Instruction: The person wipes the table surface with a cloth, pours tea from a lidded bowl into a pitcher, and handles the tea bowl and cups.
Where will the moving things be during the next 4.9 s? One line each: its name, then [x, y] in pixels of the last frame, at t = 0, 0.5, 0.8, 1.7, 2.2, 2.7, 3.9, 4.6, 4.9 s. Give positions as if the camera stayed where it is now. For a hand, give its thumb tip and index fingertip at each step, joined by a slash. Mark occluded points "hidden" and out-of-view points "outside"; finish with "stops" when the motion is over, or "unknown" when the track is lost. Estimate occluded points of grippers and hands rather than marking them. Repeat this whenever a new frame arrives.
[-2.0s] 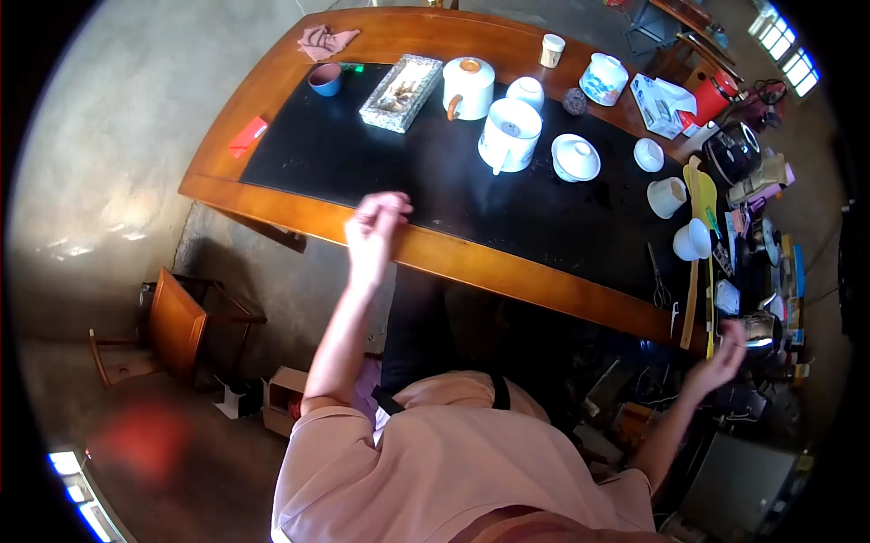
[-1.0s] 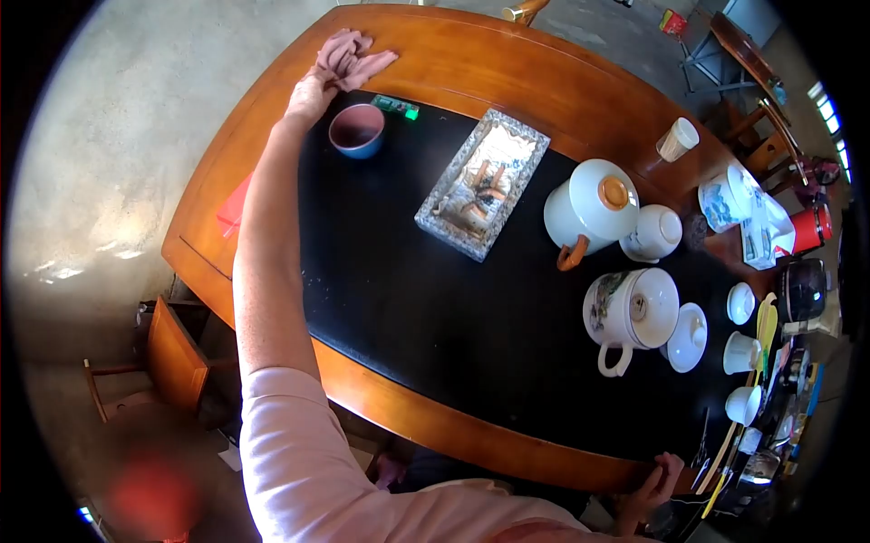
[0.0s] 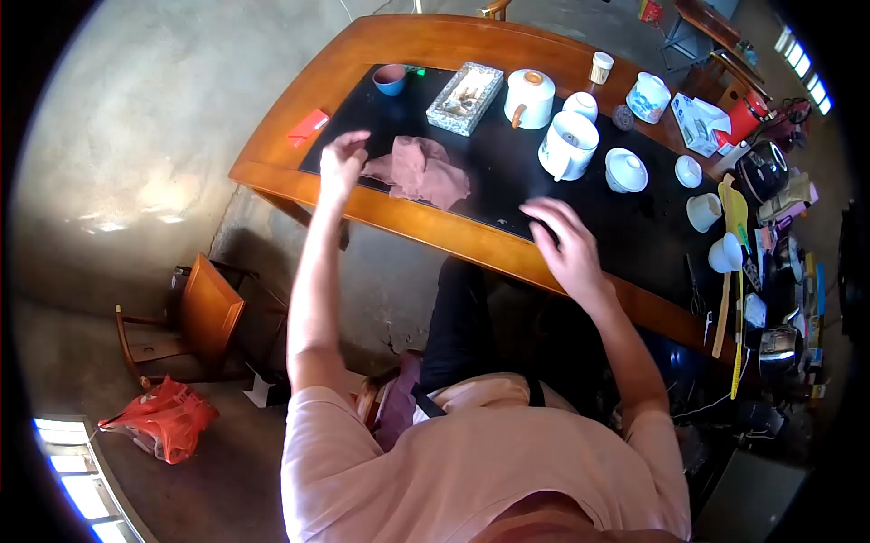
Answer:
pink cloth: [421, 171] [412, 164] [494, 204] [442, 177] [485, 173] [628, 266] [583, 218] [652, 198] [652, 211]
large white mug with handle: [568, 144] [568, 144] [568, 144] [568, 144] [568, 144] [571, 145] [545, 143] [570, 148] [616, 159]
left hand: [361, 156]/[365, 135] [356, 155]/[332, 155] [357, 157]/[335, 156] [343, 156]/[326, 158] [353, 155]/[337, 153] [556, 161]/[562, 168] [506, 148]/[513, 168] [533, 150]/[536, 168] [628, 194]/[621, 158]
right hand: [537, 227]/[530, 209] [400, 180]/[397, 158] [501, 227]/[492, 201] [435, 202]/[429, 177] [481, 187]/[482, 163] [627, 290]/[625, 265] [572, 233]/[574, 207] [646, 197]/[655, 182] [642, 213]/[648, 198]

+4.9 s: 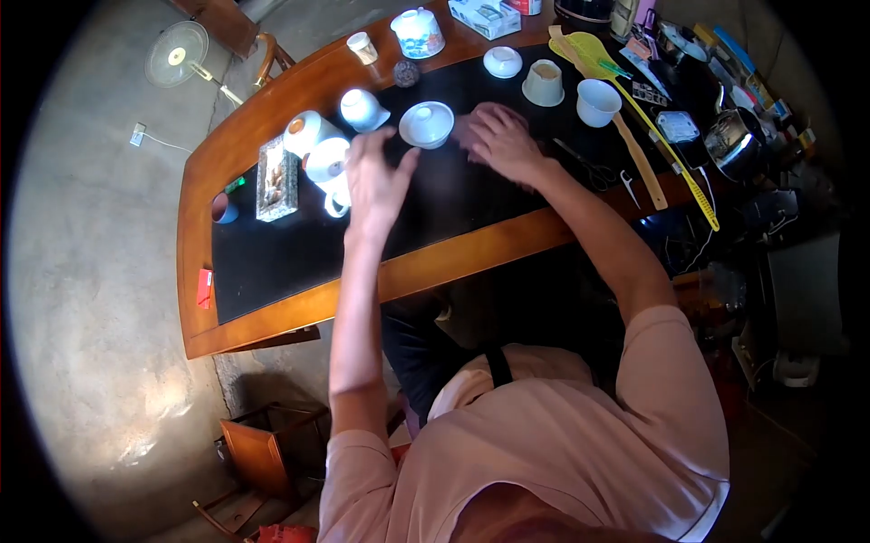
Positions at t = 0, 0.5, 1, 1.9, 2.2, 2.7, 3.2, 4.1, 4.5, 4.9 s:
pink cloth: [485, 132] [477, 113] [447, 97] [438, 154] [450, 92] [492, 184] [479, 105] [561, 215] [376, 281] [306, 304]
white lidded tea bowl: [426, 125] [431, 123] [393, 91] [398, 110] [411, 123] [432, 122] stops
left hand: [418, 157]/[389, 133] [447, 138]/[421, 110] [414, 107]/[386, 70] [416, 123]/[388, 99] [428, 136]/[400, 111] [450, 134]/[420, 109] [455, 134]/[424, 105] [386, 190]/[361, 160] [240, 316]/[235, 312] [244, 315]/[234, 308]
right hand: [474, 145]/[473, 124] [469, 121]/[473, 90] [431, 113]/[431, 93] [437, 174]/[424, 156] [440, 101]/[441, 80] [493, 205]/[483, 182] [466, 113]/[466, 94] [565, 240]/[559, 212] [381, 308]/[358, 294] [314, 329]/[293, 322]

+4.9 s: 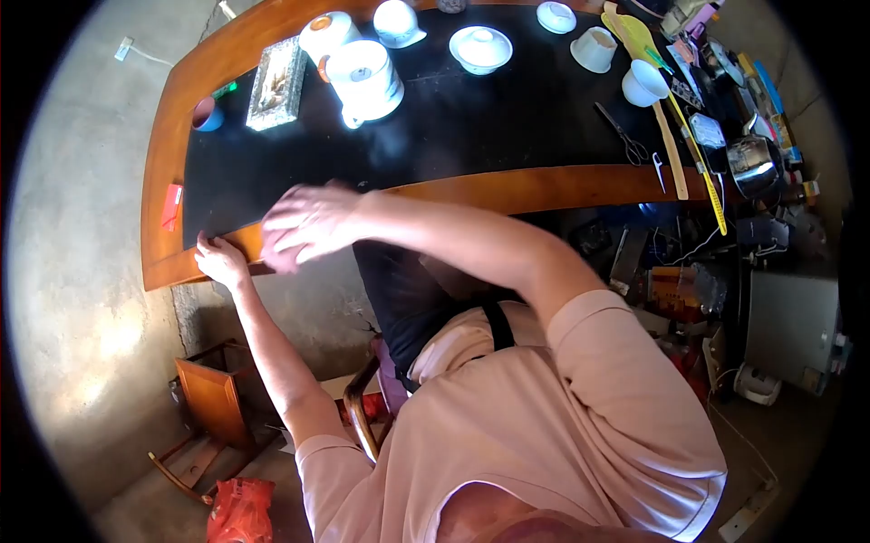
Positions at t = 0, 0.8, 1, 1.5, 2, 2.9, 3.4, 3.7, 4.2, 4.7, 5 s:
pink cloth: [295, 228] [311, 220] [227, 202] [227, 229] [199, 253] [211, 217] [150, 255] [153, 267] [231, 231] [350, 214] [317, 219]
left hand: [214, 238]/[203, 231] [194, 251]/[177, 246] [206, 256]/[178, 260] [198, 263]/[181, 275] [205, 246]/[184, 248] [228, 205]/[212, 188] [150, 243]/[141, 245] [150, 249]/[143, 264] [244, 210]/[221, 205] [375, 226]/[369, 196] [185, 250]/[176, 256]
right hand: [301, 258]/[276, 249] [328, 240]/[298, 226] [233, 215]/[215, 205] [228, 248]/[208, 245] [390, 212]/[358, 188] [393, 224]/[360, 197] [394, 223]/[361, 199] [389, 225]/[359, 198] [383, 223]/[357, 197] [378, 213]/[349, 194] [338, 241]/[315, 226]

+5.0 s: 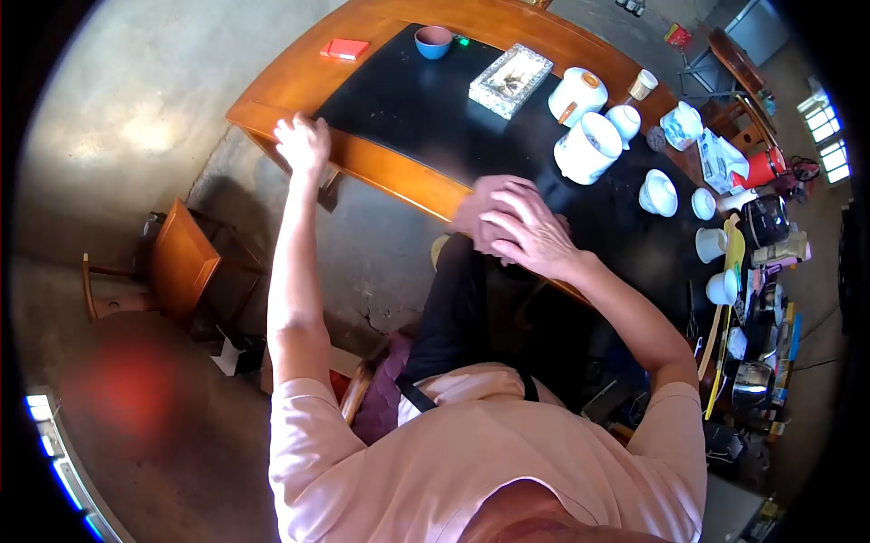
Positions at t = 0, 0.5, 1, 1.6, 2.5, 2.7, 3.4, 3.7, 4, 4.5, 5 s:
pink cloth: [495, 213] [399, 78] [490, 215] [465, 204] [631, 304] [582, 248] [513, 138] [523, 214] [585, 265] [583, 255] [582, 255]
rectangular patterned ashtray: [511, 80] [511, 80] [511, 80] [511, 80] [511, 80] [511, 80] [511, 80] [511, 80] [511, 80] [518, 73] [443, 116]
left hand: [319, 120]/[301, 116] [328, 110]/[293, 114] [328, 108]/[292, 113] [318, 113]/[293, 113] [319, 114]/[292, 115] [320, 112]/[293, 113] [320, 113]/[292, 113] [321, 112]/[294, 112] [372, 107]/[341, 78] [522, 107]/[474, 55] [440, 148]/[385, 90]
right hand: [496, 243]/[487, 217] [384, 87]/[383, 72] [495, 246]/[478, 225] [460, 239]/[439, 221] [626, 331]/[625, 302] [575, 282]/[569, 247] [495, 148]/[508, 124] [513, 243]/[517, 207] [579, 295]/[579, 261] [578, 283]/[575, 251] [579, 282]/[577, 250]

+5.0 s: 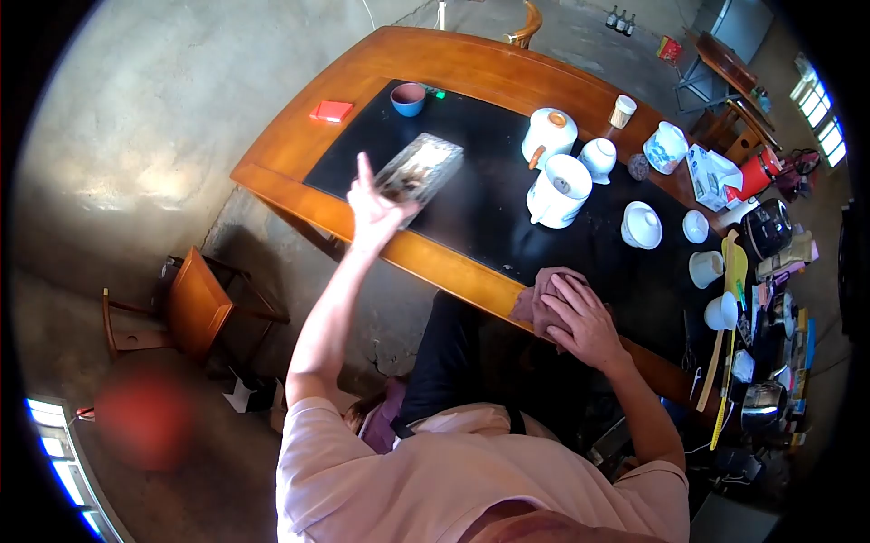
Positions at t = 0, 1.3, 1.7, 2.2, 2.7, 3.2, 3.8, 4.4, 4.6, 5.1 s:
pink cloth: [553, 301] [464, 94] [454, 135] [414, 185] [380, 184] [441, 136] [370, 133] [373, 167] [383, 156] [561, 315]
rectangular patterned ashtray: [415, 176] [276, 134] stops
left hand: [412, 209]/[358, 158] [269, 145]/[228, 143] [292, 174]/[270, 164] [286, 170]/[276, 164] stops
right hand: [551, 328]/[548, 297] [459, 84]/[460, 75] [436, 146]/[436, 131] [400, 180]/[392, 183] [369, 187]/[362, 177] [423, 136]/[432, 124] [356, 138]/[360, 117] [363, 174]/[355, 158] [363, 170]/[366, 149] [545, 339]/[540, 316]

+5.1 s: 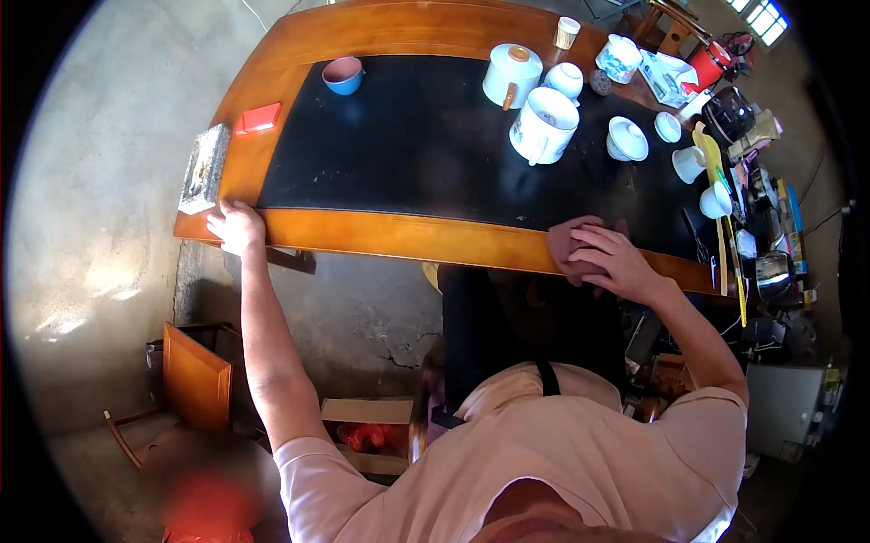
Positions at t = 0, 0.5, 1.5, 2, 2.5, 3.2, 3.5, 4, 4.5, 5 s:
pink cloth: [582, 248] [406, 156] [582, 182] [614, 220] [639, 212] [636, 236] stops
black scissors: [696, 240] [696, 240] [696, 240] [696, 240] [696, 240] [693, 231] [734, 251] hidden hidden hidden
left hand: [237, 202]/[224, 201] [235, 202]/[223, 200] [513, 161]/[505, 156] [516, 173]/[508, 160] stops
right hand: [583, 279]/[571, 257] [381, 167]/[383, 139] [577, 193]/[572, 170] [620, 233]/[612, 209] [636, 216]/[638, 195] [694, 236]/[694, 235] [732, 259]/[733, 255] [718, 263]/[720, 261] [721, 274]/[723, 269] [727, 271]/[730, 264]

